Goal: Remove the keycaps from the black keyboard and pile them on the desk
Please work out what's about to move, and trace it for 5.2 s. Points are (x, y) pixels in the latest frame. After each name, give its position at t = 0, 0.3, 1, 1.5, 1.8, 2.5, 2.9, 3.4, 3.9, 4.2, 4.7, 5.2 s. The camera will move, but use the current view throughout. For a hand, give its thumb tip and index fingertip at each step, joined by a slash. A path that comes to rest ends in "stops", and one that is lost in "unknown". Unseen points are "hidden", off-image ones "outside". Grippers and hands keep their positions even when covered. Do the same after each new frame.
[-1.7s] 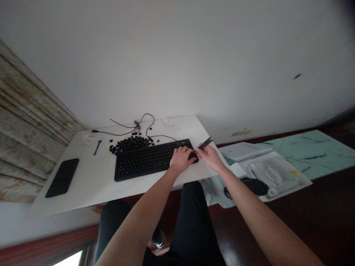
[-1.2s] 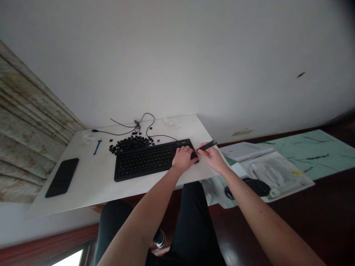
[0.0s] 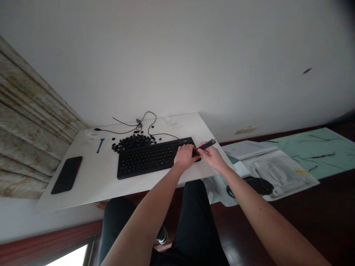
dark pen-shaped screwdriver: (206, 145) (206, 145) (207, 147) (218, 146) (220, 147) (217, 146) (217, 145) (201, 139) (128, 156) (125, 158) (122, 161) (122, 161)
black keycap: hidden hidden hidden (194, 151) (193, 147) (136, 136) hidden hidden hidden hidden hidden hidden
left hand: (200, 157)/(194, 151) (200, 157)/(195, 152) (200, 157)/(195, 152) (197, 153)/(197, 152) (192, 147)/(195, 147) (137, 136)/(137, 137) (126, 140)/(129, 138) (113, 173)/(118, 166) (120, 177)/(120, 167) (118, 176)/(119, 175) (122, 176)/(123, 174) (121, 174)/(123, 174)
right hand: (198, 150)/(199, 149) (198, 149)/(198, 149) (198, 151)/(198, 151) (208, 146)/(208, 144) (212, 143)/(212, 145) (209, 144)/(210, 145) (207, 144)/(209, 146) (189, 139)/(192, 142) (120, 164)/(124, 163) (118, 167)/(121, 165) stops

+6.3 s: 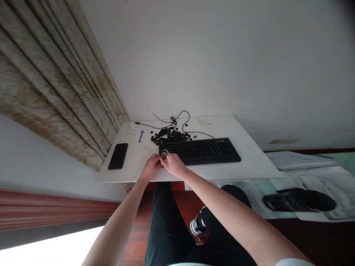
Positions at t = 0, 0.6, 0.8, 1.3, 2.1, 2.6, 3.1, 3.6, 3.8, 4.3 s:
dark pen-shaped screwdriver: (164, 154) (162, 156) (163, 157) (170, 153) (261, 150) (259, 149) (245, 143) (173, 148) stops
black keycap: hidden hidden hidden (162, 160) (159, 139) hidden hidden hidden hidden hidden
left hand: (162, 163)/(164, 162) (161, 163)/(164, 163) (161, 162)/(164, 163) (161, 160)/(162, 160) (159, 139)/(160, 138) (162, 154)/(165, 151) (163, 164)/(167, 158) (165, 164)/(167, 155) (165, 163)/(167, 158) (165, 164)/(168, 160)
right hand: (160, 159)/(160, 156) (159, 161)/(159, 160) (159, 161)/(159, 160) (163, 156)/(164, 157) (248, 145)/(247, 150) (246, 145)/(244, 150) (232, 139)/(232, 143) (167, 153)/(170, 154) stops

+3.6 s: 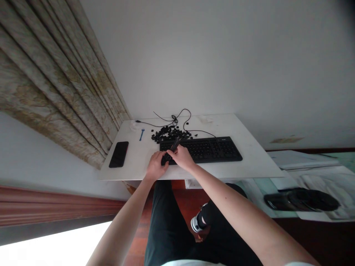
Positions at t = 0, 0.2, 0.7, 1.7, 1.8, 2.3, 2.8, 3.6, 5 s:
dark pen-shaped screwdriver: (174, 146) (173, 147) (175, 148) (212, 146) (226, 144) (256, 149) (255, 149) (179, 146) (182, 153)
black keycap: hidden hidden hidden (162, 154) (161, 152) (163, 133) hidden hidden hidden
left hand: (166, 162)/(167, 154) (166, 161)/(168, 157) (166, 162)/(168, 158) (161, 155)/(164, 152) (160, 154)/(162, 151) (164, 135)/(165, 131) (166, 159)/(171, 153) (169, 160)/(171, 157) (172, 160)/(173, 158)
right hand: (168, 152)/(171, 153) (167, 153)/(170, 153) (168, 154)/(169, 153) (201, 145)/(202, 145) (216, 144)/(218, 145) (244, 145)/(242, 148) (240, 144)/(241, 147) (172, 152)/(175, 154) (174, 156)/(174, 157)

